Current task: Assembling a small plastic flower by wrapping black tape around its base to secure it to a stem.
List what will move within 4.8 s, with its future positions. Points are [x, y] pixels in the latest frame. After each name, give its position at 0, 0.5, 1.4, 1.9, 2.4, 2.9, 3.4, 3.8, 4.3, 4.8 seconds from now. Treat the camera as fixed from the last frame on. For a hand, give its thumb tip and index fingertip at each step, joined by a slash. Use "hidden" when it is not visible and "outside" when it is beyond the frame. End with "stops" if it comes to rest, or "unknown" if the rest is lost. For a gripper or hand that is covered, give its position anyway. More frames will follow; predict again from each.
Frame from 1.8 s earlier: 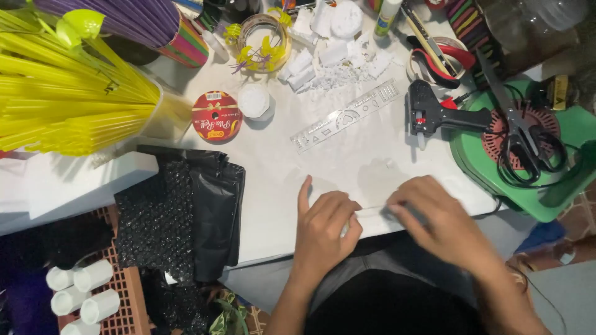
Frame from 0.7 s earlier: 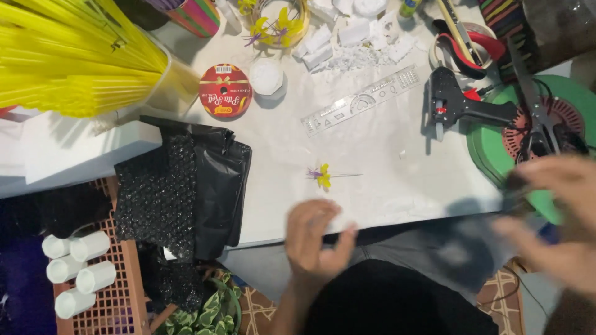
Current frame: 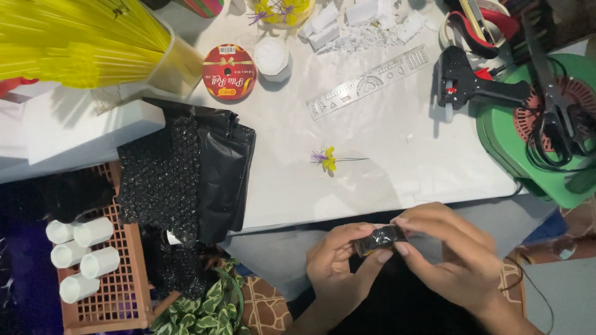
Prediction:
black tape roll: [380, 239] [400, 245] [388, 195] [394, 139] [401, 122] [370, 124] [356, 113] [353, 126] [348, 127] [347, 141]
clear plastic tape wrapper with yellow label: [380, 239] [400, 245] [388, 195] [394, 139] [401, 122] [370, 124] [360, 116] [356, 129] [348, 127] [348, 134]
left hand: [388, 252]/[370, 233] [402, 262]/[377, 252] [389, 208]/[375, 190] [398, 161]/[386, 147] [409, 149]/[420, 110] [380, 157]/[390, 118] [388, 144]/[380, 113] [383, 136]/[383, 113] [382, 151]/[380, 106] [359, 143]/[394, 124]
right hand: [394, 243]/[400, 223] [410, 263]/[410, 246] [393, 204]/[409, 195] [401, 158]/[407, 149] [418, 144]/[418, 139] [389, 161]/[392, 155] [391, 150]/[394, 151] [399, 151]/[402, 150] [410, 139]/[414, 127] [371, 159]/[373, 136]

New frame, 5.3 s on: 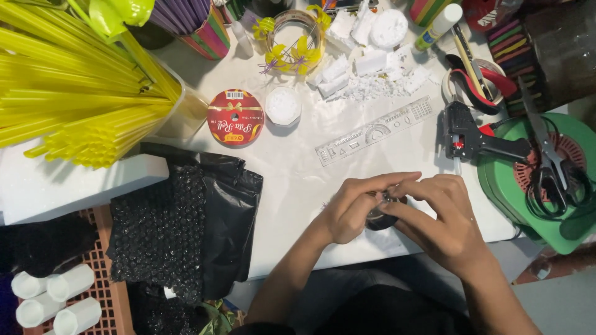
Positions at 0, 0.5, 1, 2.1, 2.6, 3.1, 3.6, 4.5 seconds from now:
black tape roll: [382, 212] [402, 204] [401, 195] [402, 214] [403, 207] [412, 206] [403, 204] [361, 163]
clear plastic tape wrapper with yellow label: [384, 203] [399, 207] [396, 198] [405, 212] [413, 209] [415, 207] [406, 213] [388, 209]
left hand: [377, 194]/[415, 174] [408, 216]/[410, 187] [398, 195]/[402, 168] [399, 203]/[418, 185] [390, 195]/[406, 181] [399, 199]/[420, 182] [394, 190]/[401, 181] [343, 160]/[348, 153]
right hand: [392, 214]/[387, 204] [410, 212]/[414, 195] [402, 218]/[409, 188] [388, 233]/[406, 222] [397, 223]/[411, 227] [423, 216]/[428, 209] [417, 208]/[432, 209] [395, 228]/[399, 234]

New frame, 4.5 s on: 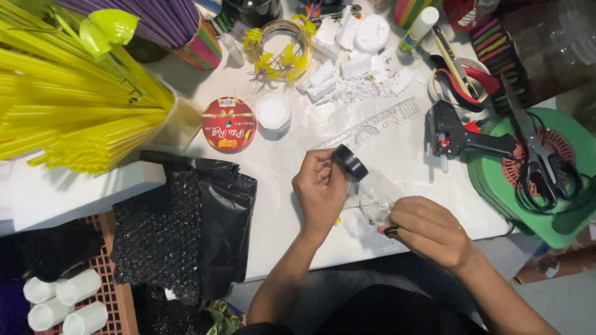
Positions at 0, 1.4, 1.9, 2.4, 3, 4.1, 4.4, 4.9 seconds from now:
small yellow and purple flower on a wire stem: [341, 216] [341, 216] [341, 216] [341, 216] [341, 216] [351, 227] [367, 253] [367, 257]
black tape roll: [350, 163] [347, 160] [354, 166] [357, 179] [379, 220] [380, 227] stops
clear plastic tape wrapper with yellow label: [376, 207] hidden [547, 139] stops
left hand: [333, 161]/[338, 153] [340, 154]/[335, 143] [343, 159]/[347, 146] [361, 173]/[362, 157] [364, 198]/[375, 184] [331, 230]/[328, 228] [342, 250]/[337, 249] [344, 253]/[343, 253]

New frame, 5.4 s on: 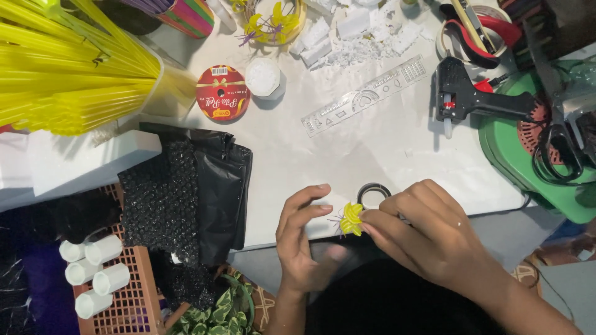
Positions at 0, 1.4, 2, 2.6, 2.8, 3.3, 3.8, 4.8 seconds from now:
small yellow and purple flower on a wire stem: [351, 220] [358, 211] [361, 208] [341, 189] [330, 184] [320, 168] [324, 175] [324, 175]
black tape roll: [374, 197] [374, 197] [374, 197] [374, 197] [374, 197] [371, 201] [381, 218] [360, 194]
left hand: [341, 244]/[330, 209] [357, 225]/[360, 223] [358, 222]/[366, 219] [335, 197]/[341, 196] [324, 193]/[331, 190] [323, 178]/[325, 170] [362, 235]/[347, 207] [377, 215]/[373, 208]
right hand: [370, 226]/[367, 216] [388, 221]/[376, 224] [395, 223]/[385, 226] [408, 188]/[408, 176] [394, 195]/[389, 183] [376, 200]/[366, 192] [395, 213]/[389, 204] [389, 212]/[383, 202]

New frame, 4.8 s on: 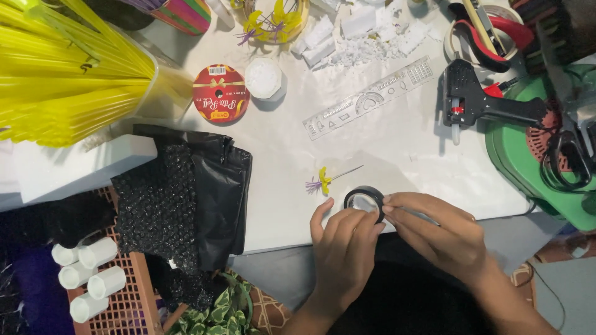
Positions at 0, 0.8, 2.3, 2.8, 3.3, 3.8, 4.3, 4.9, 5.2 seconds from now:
black tape roll: [364, 204] [369, 208] [366, 211] [391, 173] [365, 110] [352, 101] [375, 132] [359, 120] [354, 123]
left hand: [380, 222]/[376, 216] [388, 225]/[381, 217] [370, 229]/[371, 220] [376, 179]/[392, 158] [377, 46]/[368, 103] [364, 32]/[338, 83] [378, 50]/[341, 92] [361, 51]/[337, 103] [358, 49]/[338, 105]
right hand: [393, 220]/[387, 210] [393, 223]/[394, 210] [388, 216]/[387, 207] [395, 188]/[412, 164] [373, 155]/[388, 127] [369, 140]/[383, 128] [400, 163]/[395, 161] [375, 154]/[404, 138] [372, 152]/[398, 134]

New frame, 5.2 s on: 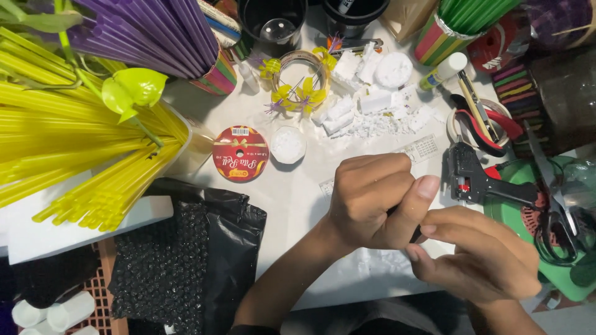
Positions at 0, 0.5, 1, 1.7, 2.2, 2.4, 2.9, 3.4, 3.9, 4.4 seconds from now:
black tape roll: [413, 232] [410, 250] [414, 250] [417, 244] [418, 234] [416, 236] [413, 237] [411, 237] [412, 245] [412, 246]
left hand: [424, 176]/[391, 208] [417, 180]/[414, 228] [423, 182]/[414, 229] [438, 182]/[402, 216] [442, 174]/[408, 214] [442, 174]/[399, 209] [443, 173]/[402, 209] [444, 178]/[404, 213] [444, 184]/[401, 217] [445, 189]/[411, 222]
right hand: [407, 239]/[432, 226] [401, 275]/[429, 258] [410, 259]/[422, 247] [414, 248]/[436, 254] [415, 247]/[446, 255] [409, 247]/[442, 248] [413, 247]/[426, 248] [406, 247]/[425, 249] [407, 263]/[433, 255] [410, 264]/[424, 252]

